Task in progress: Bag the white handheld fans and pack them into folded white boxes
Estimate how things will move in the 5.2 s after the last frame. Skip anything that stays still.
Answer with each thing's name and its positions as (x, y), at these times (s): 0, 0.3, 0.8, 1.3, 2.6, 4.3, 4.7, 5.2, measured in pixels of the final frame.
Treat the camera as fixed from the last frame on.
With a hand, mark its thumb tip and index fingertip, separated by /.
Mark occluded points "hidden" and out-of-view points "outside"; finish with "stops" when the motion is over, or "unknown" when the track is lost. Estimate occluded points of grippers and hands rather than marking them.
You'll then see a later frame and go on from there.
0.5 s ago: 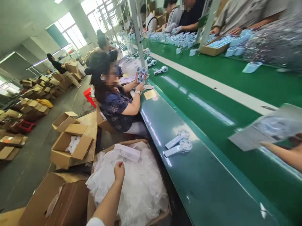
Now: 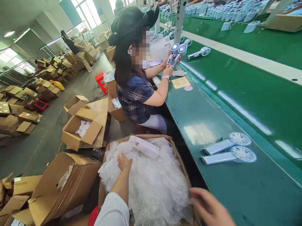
pale blue-white handheld fan: (232, 156) (232, 156) (232, 156) (232, 156) (231, 162) outside (139, 221) (133, 201)
translucent plastic bag: hidden (109, 166) (136, 197) (133, 209) (130, 215) outside (137, 225) (133, 199)
folded white box: (145, 147) (145, 147) (145, 147) (145, 147) (145, 147) (145, 147) (145, 147) (138, 145)
left hand: (130, 158)/(123, 151) (122, 150)/(120, 146) (131, 205)/(136, 198) (127, 195)/(128, 198) (131, 195)/(131, 195) outside (130, 203)/(135, 198) (130, 214)/(126, 203)

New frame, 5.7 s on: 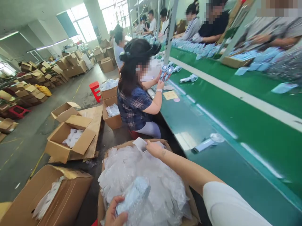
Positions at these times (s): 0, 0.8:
pale blue-white handheld fan: (134, 198) outside
translucent plastic bag: (134, 198) outside
folded white box: (141, 145) outside
left hand: (126, 211)/(122, 199) outside
right hand: (144, 149)/(144, 147) outside

